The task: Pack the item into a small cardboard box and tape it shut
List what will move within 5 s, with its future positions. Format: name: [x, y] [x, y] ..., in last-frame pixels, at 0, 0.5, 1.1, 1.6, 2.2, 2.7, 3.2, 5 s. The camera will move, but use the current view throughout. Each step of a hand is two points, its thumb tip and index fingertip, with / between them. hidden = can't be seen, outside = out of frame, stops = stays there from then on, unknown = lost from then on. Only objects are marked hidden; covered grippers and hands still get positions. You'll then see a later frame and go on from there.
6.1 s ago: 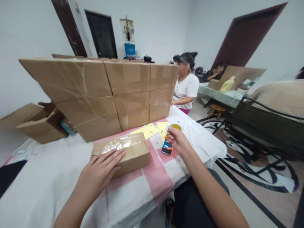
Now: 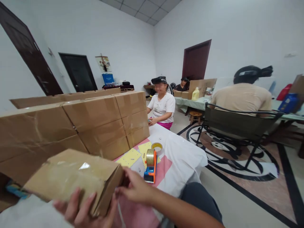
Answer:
taped small cardboard box: [76, 181] [179, 127] [170, 129] [170, 125] hidden hidden hidden hidden
small cardboard box with flaps: [5, 198] [5, 198] [5, 198] [5, 198] [5, 198] outside outside [102, 202]
colorful plastic packet: [17, 190] [17, 190] [17, 190] [17, 190] [17, 190] [12, 173] outside [90, 204]
left hand: [116, 198]/[98, 197] [180, 143]/[180, 128] [174, 138]/[169, 129] [154, 143]/[155, 144] outside outside unknown
right hand: [112, 197]/[115, 172] [183, 143]/[184, 137] [183, 140]/[181, 139] [181, 139]/[180, 143] [55, 215]/[54, 219] [6, 186]/[10, 183] outside [93, 206]/[94, 199]

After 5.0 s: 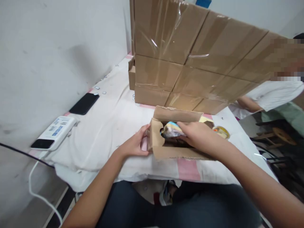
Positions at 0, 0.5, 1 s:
colorful plastic packet: [173, 130] [168, 135] [175, 137]
right hand: [178, 135]/[176, 130] [169, 143]/[166, 135] [208, 145]/[197, 137]

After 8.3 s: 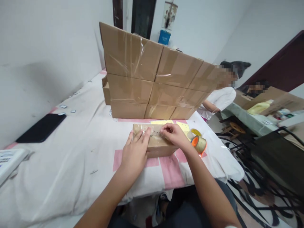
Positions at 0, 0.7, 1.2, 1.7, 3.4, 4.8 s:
small cardboard box with flaps: [154, 139] [157, 137] [148, 136] [143, 135] [146, 137] [138, 139]
small white sticker: hidden hidden hidden [179, 124] hidden [167, 148]
left hand: [144, 149]/[150, 129] [153, 149]/[159, 138] [138, 141]/[147, 135] [138, 143]/[140, 127] [141, 143]/[141, 133] [128, 137]/[123, 140]
right hand: [161, 130]/[162, 133] [192, 125]/[193, 126] [182, 129]/[181, 130] [179, 126]/[177, 124] unknown

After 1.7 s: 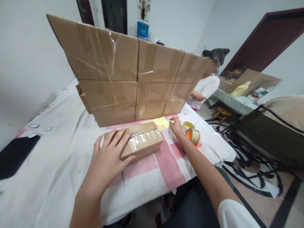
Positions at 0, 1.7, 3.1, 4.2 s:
small cardboard box with flaps: [134, 141] [138, 144] [131, 145] [132, 154]
small white sticker: [171, 120] hidden [163, 148] [152, 166]
left hand: [131, 152]/[130, 134] [133, 153]/[131, 141] [117, 150]/[112, 153] [151, 170]/[145, 162]

